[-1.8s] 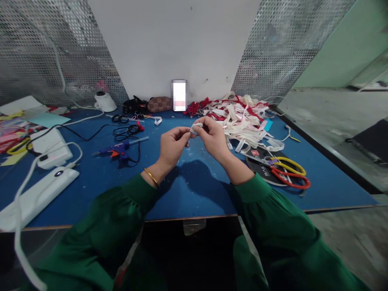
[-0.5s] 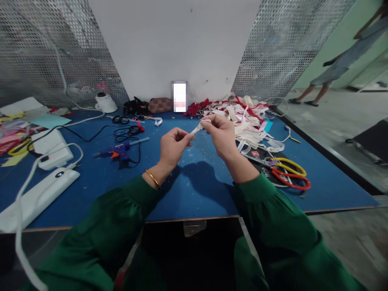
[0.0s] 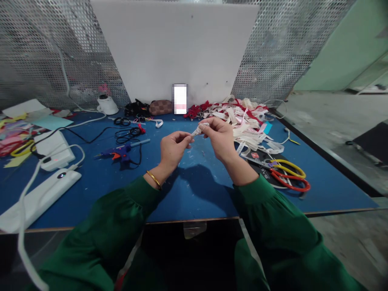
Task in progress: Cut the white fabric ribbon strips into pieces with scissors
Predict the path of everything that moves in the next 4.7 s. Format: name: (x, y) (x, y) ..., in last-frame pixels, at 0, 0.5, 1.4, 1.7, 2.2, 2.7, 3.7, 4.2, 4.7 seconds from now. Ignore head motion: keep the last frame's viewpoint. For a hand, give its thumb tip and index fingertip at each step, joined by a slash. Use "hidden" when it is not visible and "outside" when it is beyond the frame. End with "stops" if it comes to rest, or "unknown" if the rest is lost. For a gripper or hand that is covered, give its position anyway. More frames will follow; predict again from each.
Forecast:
left hand: (193, 135)/(191, 135) (192, 134)/(191, 136) (193, 135)/(192, 135) (193, 137)/(190, 133) (192, 139)/(191, 129) (197, 135)/(197, 138) (192, 135)/(193, 136) (194, 135)/(194, 137) (197, 138)/(195, 143)
right hand: (199, 126)/(199, 125) (194, 131)/(195, 130) (195, 133)/(194, 133) (194, 133)/(194, 134) (194, 134)/(196, 134) (199, 130)/(200, 130) (195, 132)/(197, 132) stops

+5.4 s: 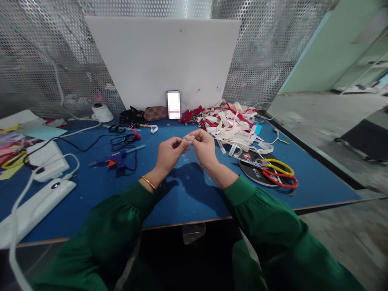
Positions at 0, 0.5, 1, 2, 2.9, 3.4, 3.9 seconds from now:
left hand: (189, 140)/(187, 146) (187, 139)/(183, 147) (185, 141)/(181, 149) stops

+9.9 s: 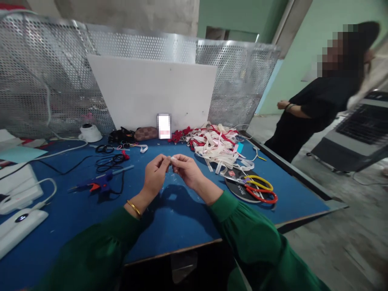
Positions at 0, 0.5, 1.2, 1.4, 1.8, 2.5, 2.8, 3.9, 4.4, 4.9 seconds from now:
white fabric ribbon strip: (170, 160) (170, 161) (170, 161) (170, 161) (169, 160) (163, 158) (164, 155) (168, 168) stops
left hand: (170, 157)/(167, 169) (170, 159)/(168, 169) (170, 158)/(167, 169) (170, 157)/(167, 169) (164, 154)/(162, 166) (155, 154)/(151, 161) (154, 148)/(148, 159) (175, 165)/(173, 167) (170, 163)/(171, 163) (169, 160)/(169, 160)
right hand: (171, 160)/(173, 161) (170, 162)/(173, 163) (170, 162)/(173, 163) (171, 162)/(174, 163) (177, 154)/(175, 155) (173, 162)/(174, 156) (172, 163)/(174, 165) (172, 175)/(174, 169) (263, 192)/(253, 182) (243, 183)/(245, 166)

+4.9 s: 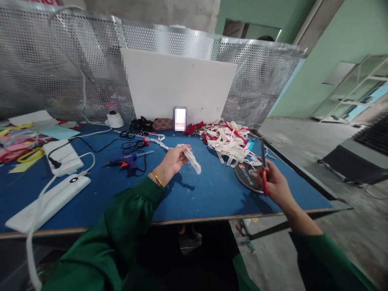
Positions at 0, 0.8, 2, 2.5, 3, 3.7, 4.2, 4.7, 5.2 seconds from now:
white fabric ribbon strip: (187, 154) (189, 150) (193, 175) (195, 172) (194, 172) (196, 172) (197, 173) (196, 171) (197, 170)
red and yellow handled scissors: (264, 171) (213, 154) (239, 218) (235, 208) (234, 207) (237, 209) (235, 208) (236, 206) (238, 203)
left hand: (188, 146)/(188, 147) (203, 156)/(200, 157) (208, 184)/(203, 181) (210, 182)/(205, 177) (209, 181)/(204, 178) (209, 180)/(206, 180) (212, 182)/(209, 174) (212, 181)/(209, 172) (209, 174)/(207, 177)
right hand: (253, 172)/(257, 158) (201, 160)/(206, 152) (229, 230)/(226, 208) (226, 219)/(224, 198) (225, 217)/(223, 198) (229, 218)/(226, 201) (227, 217)/(225, 200) (229, 214)/(224, 200) (232, 211)/(227, 197)

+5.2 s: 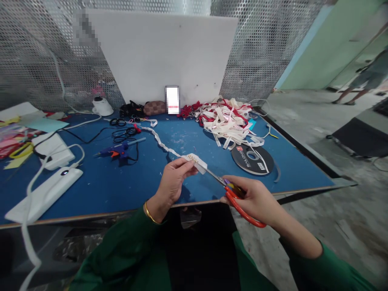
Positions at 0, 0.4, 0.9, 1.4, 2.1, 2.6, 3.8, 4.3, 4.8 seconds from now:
left hand: (197, 162)/(196, 164) (199, 166)/(198, 162) (200, 166)/(199, 163) (202, 169)/(199, 155) (197, 164)/(197, 159) (200, 167)/(198, 162) (203, 172)/(202, 161) (199, 168)/(197, 167) (204, 171)/(201, 160)

